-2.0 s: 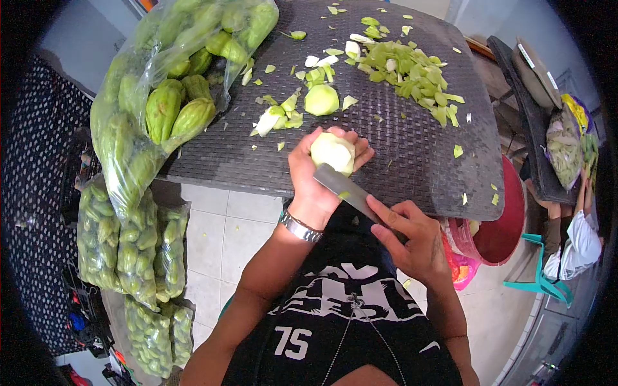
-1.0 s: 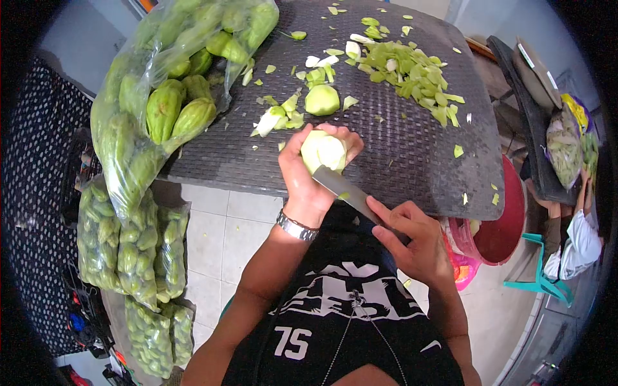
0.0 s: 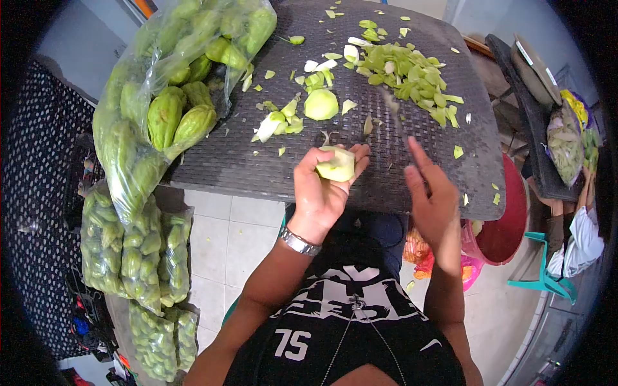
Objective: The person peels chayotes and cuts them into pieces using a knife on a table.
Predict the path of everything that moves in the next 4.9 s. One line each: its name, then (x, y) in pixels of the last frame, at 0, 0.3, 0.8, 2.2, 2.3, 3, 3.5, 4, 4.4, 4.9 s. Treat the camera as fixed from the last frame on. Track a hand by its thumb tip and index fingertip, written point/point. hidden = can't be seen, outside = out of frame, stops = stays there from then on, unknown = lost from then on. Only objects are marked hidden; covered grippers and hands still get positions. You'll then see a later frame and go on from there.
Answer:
large kitchen knife with black handle: (404, 137) (414, 154) (422, 176) (417, 177) (417, 176) (420, 175) (422, 173) (426, 168) (421, 162) (414, 181)
peeled chayote half: (335, 164) (336, 149) (344, 139) hidden hidden hidden hidden hidden hidden hidden
peeled chayote half: (321, 104) (321, 104) (321, 104) (321, 104) (321, 104) (328, 104) (334, 106) (335, 113) (328, 130) (328, 150)
left hand: (328, 149)/(343, 147) (332, 144)/(344, 126) (348, 131)/(345, 100) (367, 218)/(376, 209) (368, 216)/(376, 206) (331, 117)/(325, 89) (346, 121)/(335, 92) (346, 123)/(333, 93) (316, 119)/(339, 113) (306, 117)/(347, 131)
right hand: (411, 170)/(415, 140) (419, 180)/(432, 153) (427, 200)/(456, 157) (419, 199)/(446, 164) (418, 199)/(444, 163) (419, 197)/(445, 166) (421, 197)/(447, 166) (422, 195)/(442, 167) (418, 193)/(428, 164) (408, 199)/(409, 167)

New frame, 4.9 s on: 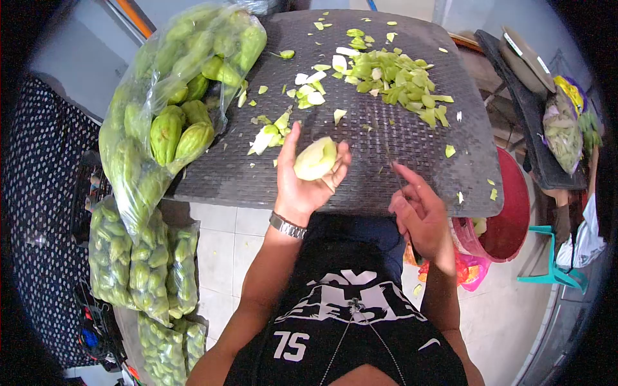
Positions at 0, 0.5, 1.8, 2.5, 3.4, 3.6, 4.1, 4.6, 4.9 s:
large kitchen knife with black handle: (400, 181) (365, 183) (401, 156) (414, 153) (367, 196) (367, 197) (370, 188) (363, 196) (364, 195)
peeled chayote half: (316, 158) (331, 164) (346, 177) (319, 165) (318, 159) (319, 159) (333, 163) (326, 156) (329, 157)
left hand: (294, 128)/(332, 138) (320, 140)/(339, 143) (328, 156)/(345, 157) (295, 144)/(321, 142) (298, 133)/(317, 134) (302, 134)/(320, 135) (318, 136)/(339, 139) (307, 130)/(333, 133) (309, 132)/(338, 134)
right hand: (395, 199)/(396, 169) (368, 210)/(379, 166) (406, 169)/(394, 158) (417, 145)/(397, 133) (376, 226)/(379, 185) (379, 226)/(379, 185) (378, 219)/(380, 175) (373, 224)/(371, 180) (371, 224)/(371, 181)

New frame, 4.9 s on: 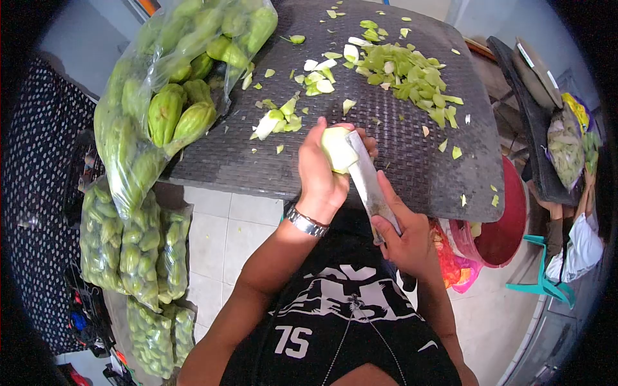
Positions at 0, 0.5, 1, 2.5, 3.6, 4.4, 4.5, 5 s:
large kitchen knife with black handle: (372, 191) (373, 193) (378, 192) (361, 190) (416, 162) (363, 192) (363, 190) (370, 183)
left hand: (319, 120)/(349, 125) (327, 117)/(356, 131) (320, 123)/(353, 130) (298, 130)/(333, 131) (321, 123)/(338, 131) (307, 125)/(334, 122) (307, 124)/(336, 122) (295, 125)/(335, 130)
right hand: (377, 221)/(380, 176) (384, 223)/(385, 176) (383, 221)/(383, 178) (379, 219)/(374, 188) (422, 184)/(419, 168) (384, 224)/(379, 193) (384, 220)/(381, 189) (388, 214)/(387, 181)

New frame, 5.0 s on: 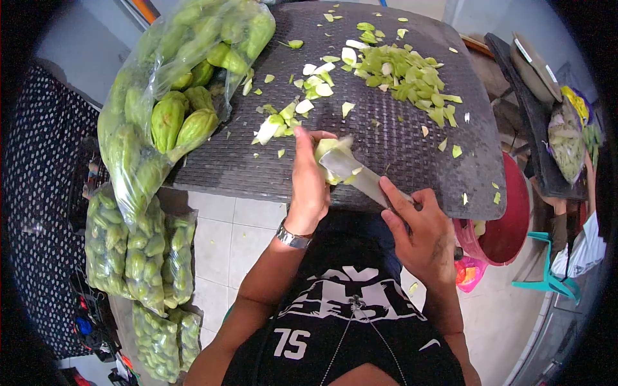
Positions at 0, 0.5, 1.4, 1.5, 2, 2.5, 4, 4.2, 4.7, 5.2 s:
large kitchen knife with black handle: (369, 184) (365, 180) (409, 158) (432, 174) (433, 147) (355, 112) (420, 144) (454, 144) (382, 155) (353, 179)
peeled chayote half: (334, 159) (339, 169) (379, 123) (424, 94) (478, 135) (480, 135) hidden hidden hidden hidden
whole green chayote: (168, 124) (168, 124) (168, 124) (168, 124) (168, 124) (168, 124) (166, 101) (252, 42) (352, 174) (356, 162)
left hand: (294, 129)/(334, 133) (303, 134)/(349, 147) (385, 113)/(381, 104) (427, 97)/(424, 82) (375, 111)/(369, 101) (356, 162)/(357, 160) (212, 59)/(177, 54) (238, 41)/(229, 28) (361, 175)/(363, 154) (371, 188)/(362, 146)
right hand: (388, 214)/(386, 181) (383, 202)/(387, 168) (418, 179)/(427, 165) (426, 178)/(431, 168) (426, 166)/(418, 165) (474, 139)/(484, 121) (417, 174)/(412, 170) (434, 172)/(429, 156) (386, 188)/(405, 179) (365, 206)/(398, 177)

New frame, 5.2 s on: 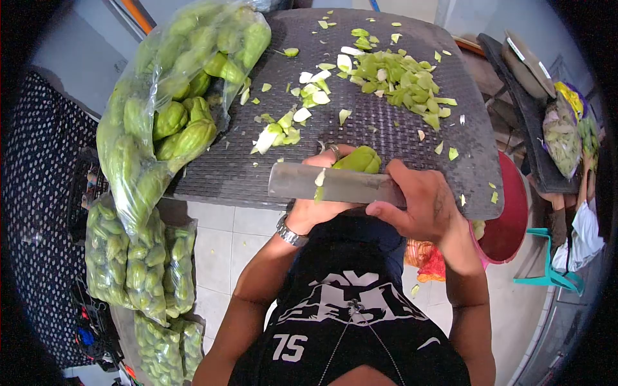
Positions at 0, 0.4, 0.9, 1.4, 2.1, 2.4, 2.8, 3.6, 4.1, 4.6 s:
large kitchen knife with black handle: (352, 186) (401, 128) (400, 116) (385, 107) (366, 171) (385, 126) (346, 191) (383, 119) (337, 198) (393, 117)
whole green chayote: (355, 169) (334, 166) (314, 147) (330, 169) (338, 184) (327, 171) (337, 179) (323, 163) (336, 172) (337, 181)
left hand: (371, 194)/(360, 153) (348, 155)/(349, 147) (274, 129)/(322, 122) (301, 150)/(336, 152) (312, 154)/(347, 165) (293, 144)/(335, 151) (360, 200)/(335, 161) (329, 157)/(332, 145) (301, 147)/(354, 156) (300, 151)/(357, 168)
right hand: (365, 211)/(397, 182) (417, 137)/(426, 155) (416, 130)/(421, 152) (400, 121)/(410, 136) (365, 182)/(395, 176) (402, 133)/(413, 159) (360, 210)/(390, 189) (401, 133)/(422, 158) (345, 217)/(373, 182) (407, 128)/(424, 153)

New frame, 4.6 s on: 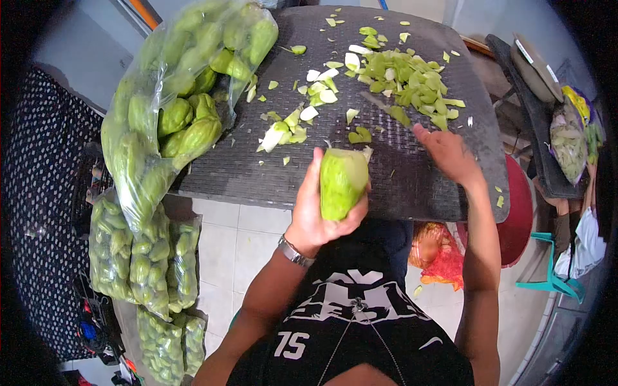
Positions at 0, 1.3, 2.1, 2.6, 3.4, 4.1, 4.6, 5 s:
large kitchen knife with black handle: (401, 118) (378, 200) (425, 148) (424, 115) (352, 203) (363, 161) (392, 127) (350, 195)
whole green chayote: (344, 182) (277, 176) (271, 183) (307, 175) (350, 175) (354, 199) (344, 158) (351, 161)
left hand: (306, 151)/(363, 169) (252, 162)/(299, 131) (244, 162)/(291, 155) (281, 157)/(320, 155) (333, 153)/(357, 156) (343, 167)/(364, 171) (326, 137)/(347, 140) (329, 143)/(356, 147)
right hand: (415, 130)/(431, 155) (395, 217)/(419, 199) (441, 152)/(447, 151) (437, 126)/(444, 122) (362, 224)/(378, 180) (378, 191)/(389, 146) (400, 156)/(415, 156) (359, 221)/(383, 190)

